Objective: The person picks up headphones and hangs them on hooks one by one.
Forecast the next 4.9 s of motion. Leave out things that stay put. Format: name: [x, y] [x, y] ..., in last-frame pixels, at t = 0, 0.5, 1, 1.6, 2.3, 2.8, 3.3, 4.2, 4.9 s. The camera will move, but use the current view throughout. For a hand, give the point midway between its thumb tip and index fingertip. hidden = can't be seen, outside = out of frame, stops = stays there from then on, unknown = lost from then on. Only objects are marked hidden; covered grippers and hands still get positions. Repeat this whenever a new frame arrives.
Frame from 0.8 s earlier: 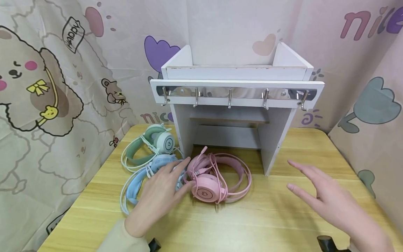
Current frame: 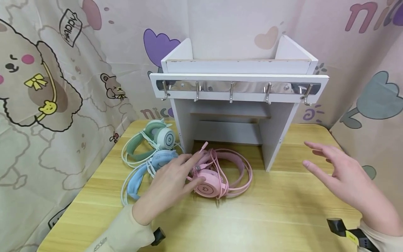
left hand: [200, 166] [204, 171] [207, 175] [214, 188] [217, 203] [219, 207] [220, 208] [223, 215] [225, 222]
right hand: [304, 154] [315, 132] [320, 117] [327, 93] [329, 66] [328, 46] [319, 44] unknown

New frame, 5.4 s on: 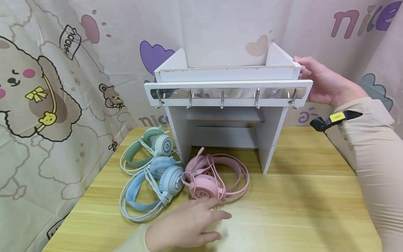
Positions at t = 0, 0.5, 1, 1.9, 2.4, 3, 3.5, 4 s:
left hand: [223, 229] [221, 211] [217, 182] [231, 157] [235, 155] [231, 163] stops

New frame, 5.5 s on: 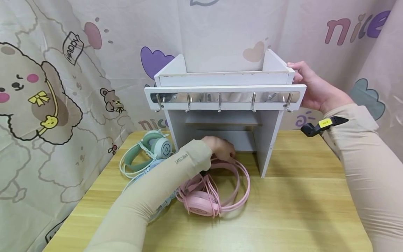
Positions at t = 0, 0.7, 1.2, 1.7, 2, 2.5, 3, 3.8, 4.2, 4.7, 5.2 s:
pink headphones: [213, 188] [216, 189] [221, 188] [223, 183] [224, 184] [222, 185] [235, 175] [251, 163] [257, 154] [264, 149] [266, 145]
left hand: [227, 165] [225, 159] [228, 156] [225, 150] [220, 151] [212, 154] [220, 151] [231, 138] [236, 131] [242, 125] [245, 119]

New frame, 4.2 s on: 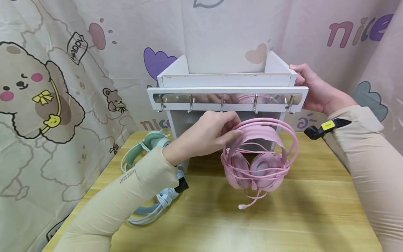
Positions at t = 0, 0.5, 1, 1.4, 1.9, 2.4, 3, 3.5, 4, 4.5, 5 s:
pink headphones: [259, 156] [266, 151] [267, 147] [267, 143] [263, 143] [265, 145] [268, 145] stops
left hand: [238, 133] [244, 126] [248, 120] [248, 118] [246, 116] [248, 117] [246, 121] [247, 120] [246, 119] [243, 123] [224, 130]

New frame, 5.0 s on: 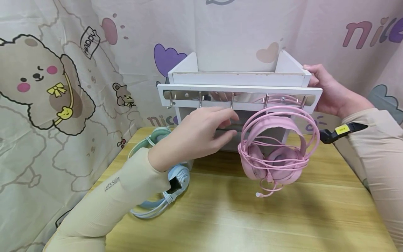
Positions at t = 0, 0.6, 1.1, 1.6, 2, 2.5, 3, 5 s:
blue headphones: [161, 193] [161, 193] [161, 193] [161, 193] [161, 193] [161, 193] [155, 184] [148, 182]
left hand: [233, 129] [185, 141] [148, 156] [128, 183] [125, 189] [123, 199] [123, 200] [113, 190]

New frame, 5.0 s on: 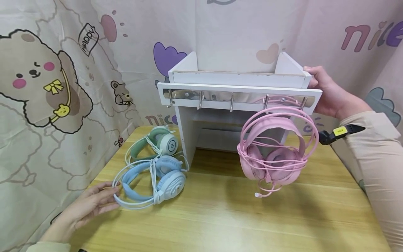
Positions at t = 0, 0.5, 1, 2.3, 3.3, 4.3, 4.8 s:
blue headphones: [150, 182] [148, 182] [151, 183] [156, 171] [165, 159] [187, 148] [193, 143]
left hand: [111, 190] [107, 179] [111, 172] [131, 151] [142, 133] [171, 117] [180, 111]

